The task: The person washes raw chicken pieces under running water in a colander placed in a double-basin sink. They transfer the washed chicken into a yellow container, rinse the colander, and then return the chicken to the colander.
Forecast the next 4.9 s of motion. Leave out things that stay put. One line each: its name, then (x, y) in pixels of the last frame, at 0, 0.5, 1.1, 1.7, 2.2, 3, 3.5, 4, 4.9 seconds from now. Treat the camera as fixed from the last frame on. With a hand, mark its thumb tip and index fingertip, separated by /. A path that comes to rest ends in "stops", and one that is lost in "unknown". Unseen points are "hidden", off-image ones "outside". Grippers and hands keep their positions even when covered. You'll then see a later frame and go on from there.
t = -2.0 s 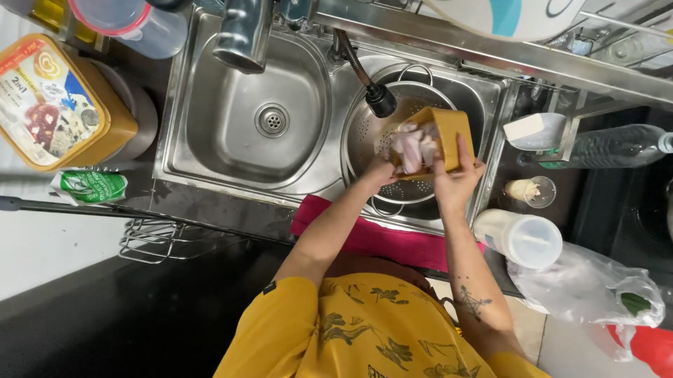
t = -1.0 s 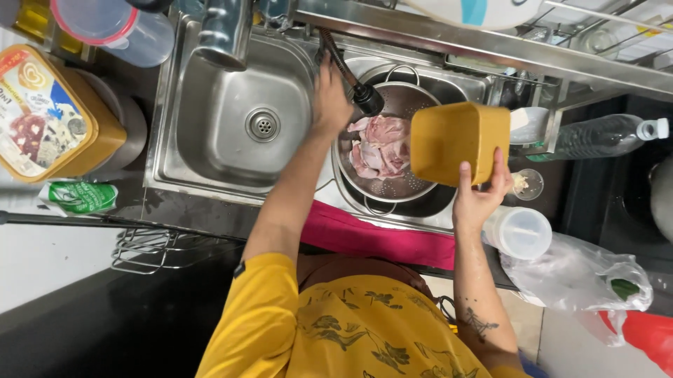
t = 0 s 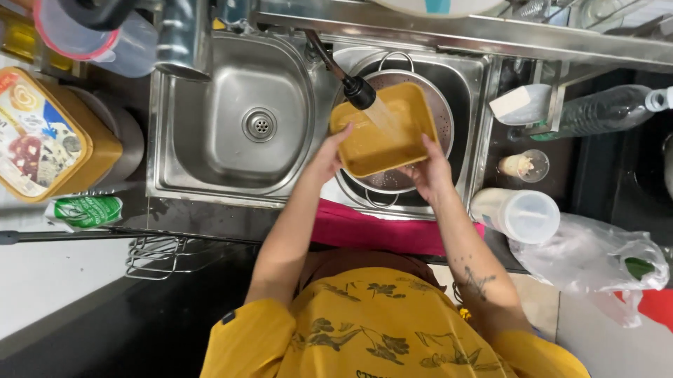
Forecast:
yellow plastic container: (384, 129) (305, 118) (259, 139) (258, 133) stops
raw chicken piece: hidden hidden hidden hidden (405, 136) (390, 130) (394, 134) (398, 133) (333, 117)
left hand: (357, 118)/(354, 124) (301, 135)/(272, 133) (246, 144)/(229, 154) (280, 136)/(249, 135) (403, 112)/(392, 127) (383, 121)/(384, 123) (380, 123)/(380, 127) (411, 121)/(398, 129) (347, 118)/(338, 125)
right hand: (426, 134)/(425, 129) (381, 141)/(395, 117) (393, 141)/(402, 132) (379, 118)/(377, 121) (427, 120)/(409, 130) (387, 132)/(382, 136) (400, 119)/(396, 119) (418, 120)/(403, 126) (391, 139)/(391, 121)

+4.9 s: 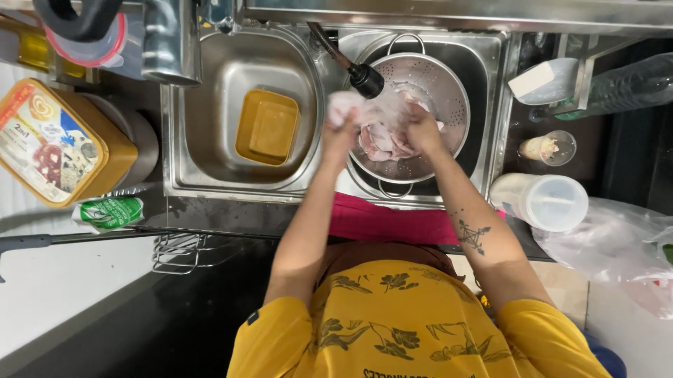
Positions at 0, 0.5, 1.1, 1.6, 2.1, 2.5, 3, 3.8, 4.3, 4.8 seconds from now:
raw chicken piece: (343, 107) (265, 146) stops
raw chicken piece: hidden (398, 127) (390, 128) (407, 117) (404, 119) (406, 118) (396, 114) (361, 118) (263, 135) (263, 135)
raw chicken piece: hidden hidden hidden hidden hidden hidden hidden hidden (414, 114) (393, 110)
left hand: (357, 107)/(348, 114) (271, 152)/(273, 148) (379, 118)/(367, 106) (407, 114)/(397, 115) (385, 110)/(388, 111) (386, 117)/(374, 116) (405, 106)/(388, 108) (378, 115)/(367, 126) (294, 141)/(292, 141) (406, 115)/(403, 114)
right hand: (404, 127)/(404, 108) (375, 151)/(382, 124) (389, 110)/(391, 104) (419, 91)/(417, 95) (422, 99)/(418, 101) (424, 98)/(432, 93) (395, 118)/(391, 107) (406, 122)/(409, 113) (413, 135)/(429, 121) (409, 113)/(411, 112)

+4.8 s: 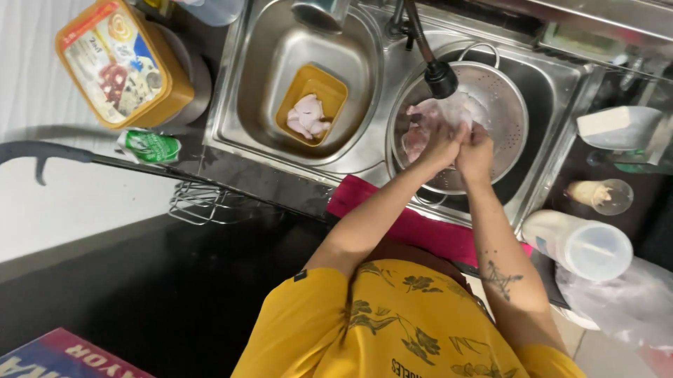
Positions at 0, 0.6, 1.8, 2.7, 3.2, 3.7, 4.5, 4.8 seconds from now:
raw chicken piece: (459, 116) (498, 130) (470, 142) (322, 102) stops
raw chicken piece: hidden hidden hidden (460, 135) (461, 127) (476, 142) (468, 138) (477, 131)
left hand: (464, 125)/(459, 124) (497, 127)/(464, 122) (473, 120)/(468, 133) (319, 110)/(300, 107) (452, 135)/(442, 120) (500, 116)/(471, 112) (464, 115)/(457, 111) (479, 107)/(462, 117)
right hand: (464, 124)/(465, 124) (516, 149)/(506, 160) (489, 116)/(487, 114) (439, 153)/(443, 139) (475, 126)/(474, 128) (504, 124)/(478, 129) (472, 130)/(477, 126) (471, 125)/(486, 129)

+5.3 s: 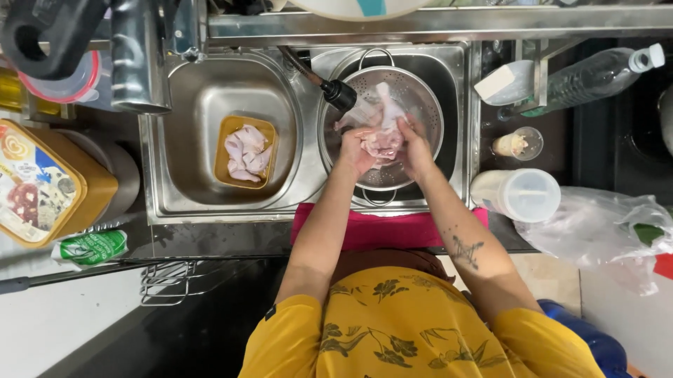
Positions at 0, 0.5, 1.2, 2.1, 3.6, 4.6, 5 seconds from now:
raw chicken piece: (385, 134) (372, 124) (269, 135) (248, 156) (248, 156) (248, 156) hidden
raw chicken piece: hidden hidden (384, 142) (371, 137) (385, 144) (322, 127) (247, 153)
left hand: (376, 131)/(384, 125) (380, 124)/(367, 116) (267, 125)/(253, 122) (364, 129)/(364, 130) (377, 128)/(370, 124) (313, 117)/(318, 117) (284, 148)/(277, 142)
right hand: (398, 117)/(404, 114) (380, 142)/(377, 116) (375, 166)/(372, 139) (364, 128)/(369, 127) (394, 135)/(405, 137) (384, 144)/(394, 120) (389, 140)/(395, 133)

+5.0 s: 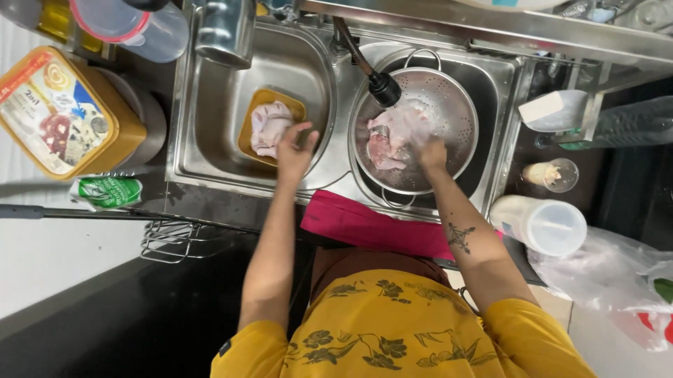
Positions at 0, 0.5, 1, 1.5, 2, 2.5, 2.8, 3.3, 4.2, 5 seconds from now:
raw chicken piece: (414, 130) (419, 142) (415, 131) (415, 140) (425, 132) (428, 140) (421, 132) (413, 141) (285, 124) (285, 124)
raw chicken piece: hidden hidden hidden hidden hidden hidden hidden hidden (407, 135) (418, 125)
left hand: (318, 133)/(311, 125) (420, 122)/(425, 133) (415, 125)/(404, 131) (403, 121)/(399, 120) (413, 121)/(424, 125) (426, 142)/(427, 138) (422, 141)/(410, 127) (418, 142)/(414, 137) (324, 139)/(317, 126) (416, 109)/(420, 120)
right hand: (419, 146)/(425, 140) (419, 163)/(421, 146) (414, 120)/(424, 105) (408, 128)/(414, 125) (410, 152)/(409, 136) (430, 135)/(428, 141) (394, 141)/(399, 147) (397, 159)/(396, 152) (408, 133)/(397, 138) (427, 161)/(417, 154)

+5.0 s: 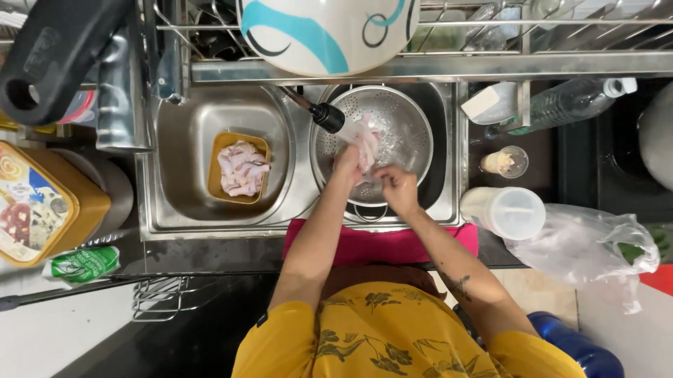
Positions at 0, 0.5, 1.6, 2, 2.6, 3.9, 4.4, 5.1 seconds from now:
raw chicken piece: (365, 145) (369, 146) (356, 145) (271, 156) (241, 171) stops
raw chicken piece: (363, 178) (363, 178) (363, 178) (337, 175) (360, 145) (368, 148) (348, 161) (247, 161)
left hand: (362, 130)/(370, 138) (356, 146)/(351, 139) (366, 150)/(352, 144) (282, 161)/(262, 159) (330, 154)/(317, 154) (371, 140)/(372, 139) (349, 147)/(341, 140) (266, 176)/(258, 169)
right hand: (385, 175)/(373, 170) (370, 133)/(372, 140) (370, 129)/(373, 142) (339, 191)/(345, 160) (375, 140)/(372, 148) (366, 156)/(375, 140) (394, 150)/(391, 147) (373, 175)/(376, 159)

